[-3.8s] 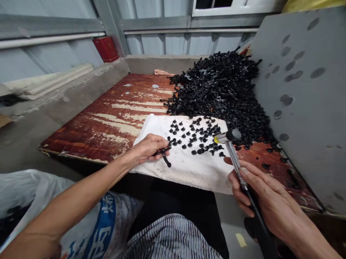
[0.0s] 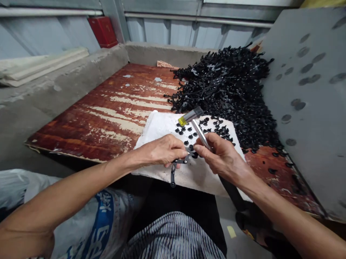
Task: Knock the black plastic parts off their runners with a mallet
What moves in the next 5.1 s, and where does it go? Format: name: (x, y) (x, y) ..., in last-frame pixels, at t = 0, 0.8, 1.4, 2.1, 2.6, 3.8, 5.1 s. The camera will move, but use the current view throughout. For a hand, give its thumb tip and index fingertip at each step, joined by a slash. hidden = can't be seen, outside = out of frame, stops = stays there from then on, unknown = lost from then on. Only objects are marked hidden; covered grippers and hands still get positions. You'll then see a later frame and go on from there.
mallet with yellow and black tips: (211, 153) (212, 159) (231, 173) (231, 172) (231, 172) (216, 155) hidden
black branched plastic runner: (176, 163) (179, 158) (174, 142) (174, 141) (174, 142) (175, 141) (186, 159)
left hand: (186, 153)/(180, 162) (202, 156)/(187, 152) (186, 141)/(178, 142) (183, 140)/(177, 139) (183, 140)/(177, 139) (183, 140)/(179, 140) (195, 151)/(182, 157)
right hand: (196, 144)/(201, 149) (196, 149)/(201, 154) (218, 160)/(220, 165) (219, 161)/(219, 164) (218, 161)/(218, 164) (220, 158)/(206, 134) unknown

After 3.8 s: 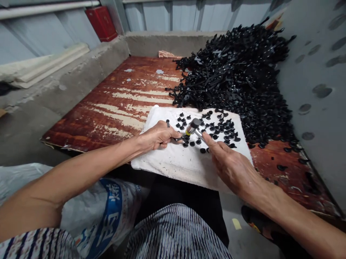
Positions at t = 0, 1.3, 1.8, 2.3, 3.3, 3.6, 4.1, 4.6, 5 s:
mallet with yellow and black tips: (215, 153) hidden (247, 175) (247, 176) (232, 161) (237, 159) (234, 157) (241, 183) (246, 190)
black branched plastic runner: (174, 137) (184, 156) (186, 155) (186, 154) (183, 154) (182, 154) (185, 159) (206, 161) (197, 161)
left hand: (183, 136)/(178, 137) (194, 148)/(181, 154) (197, 147)/(183, 153) (197, 147)/(182, 153) (190, 148)/(182, 153) (188, 147)/(182, 152) (197, 153)/(183, 158) (195, 154)/(184, 166) (202, 159)/(192, 166)

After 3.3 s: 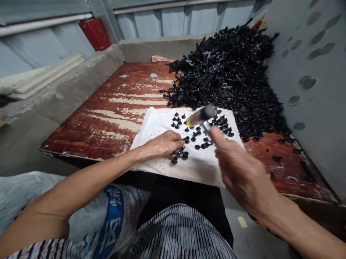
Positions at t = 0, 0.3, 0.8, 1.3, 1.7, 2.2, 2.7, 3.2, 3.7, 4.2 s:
mallet with yellow and black tips: (223, 153) (228, 150) (224, 149) (233, 173) (238, 179) (244, 181) (245, 181) (245, 173) (242, 168) (240, 164)
black branched plastic runner: (178, 151) (177, 151) (180, 155) (199, 155) (192, 156) (189, 155) stops
left hand: (185, 145)/(177, 149) (183, 144)/(177, 149) (191, 149)/(177, 155) (188, 149)/(178, 162) (196, 155)/(187, 162) (198, 153)/(187, 160) (200, 154)/(188, 161) (199, 152)/(187, 158) stops
right hand: (222, 155)/(208, 128) (221, 156)/(207, 130) (205, 145)/(201, 138) (217, 158)/(220, 162) (224, 161)/(221, 168) (232, 159)/(230, 168) (233, 160)/(230, 168) (238, 166)/(226, 145) unknown

